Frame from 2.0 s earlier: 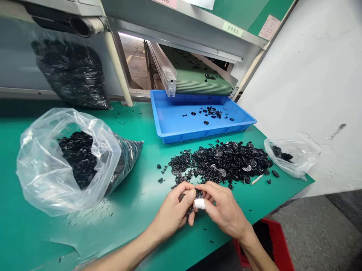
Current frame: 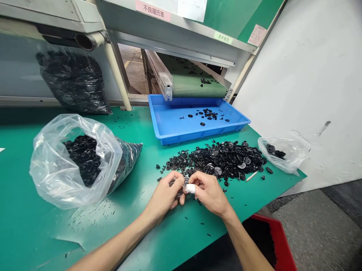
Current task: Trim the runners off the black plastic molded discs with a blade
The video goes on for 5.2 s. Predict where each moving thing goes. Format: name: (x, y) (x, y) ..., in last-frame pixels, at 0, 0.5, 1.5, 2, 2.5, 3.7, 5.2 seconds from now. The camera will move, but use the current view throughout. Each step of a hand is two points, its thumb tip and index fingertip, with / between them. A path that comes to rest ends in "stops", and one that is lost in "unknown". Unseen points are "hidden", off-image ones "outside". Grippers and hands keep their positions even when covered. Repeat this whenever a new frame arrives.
handful of black plastic discs: (178, 190) (173, 179) (159, 170) (167, 178) (174, 186) (150, 169) (177, 186)
left hand: (187, 176)/(184, 184) (183, 174)/(184, 171) (164, 155)/(164, 154) (176, 162)/(176, 169) (181, 168)/(180, 176) (150, 148)/(152, 155) (187, 172)/(185, 185)
right hand: (190, 187)/(189, 188) (197, 173)/(186, 172) (182, 163)/(178, 160) (186, 161)/(181, 163) (184, 178)/(177, 173) (174, 170)/(175, 168) (189, 174)/(181, 178)

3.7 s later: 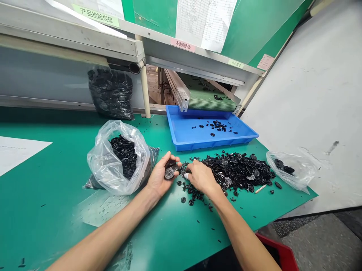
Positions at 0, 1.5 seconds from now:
handful of black plastic discs: (170, 170) (193, 188)
left hand: (170, 152)/(173, 158) (202, 176)/(199, 188)
right hand: (188, 174)/(188, 172) (202, 179)/(196, 181)

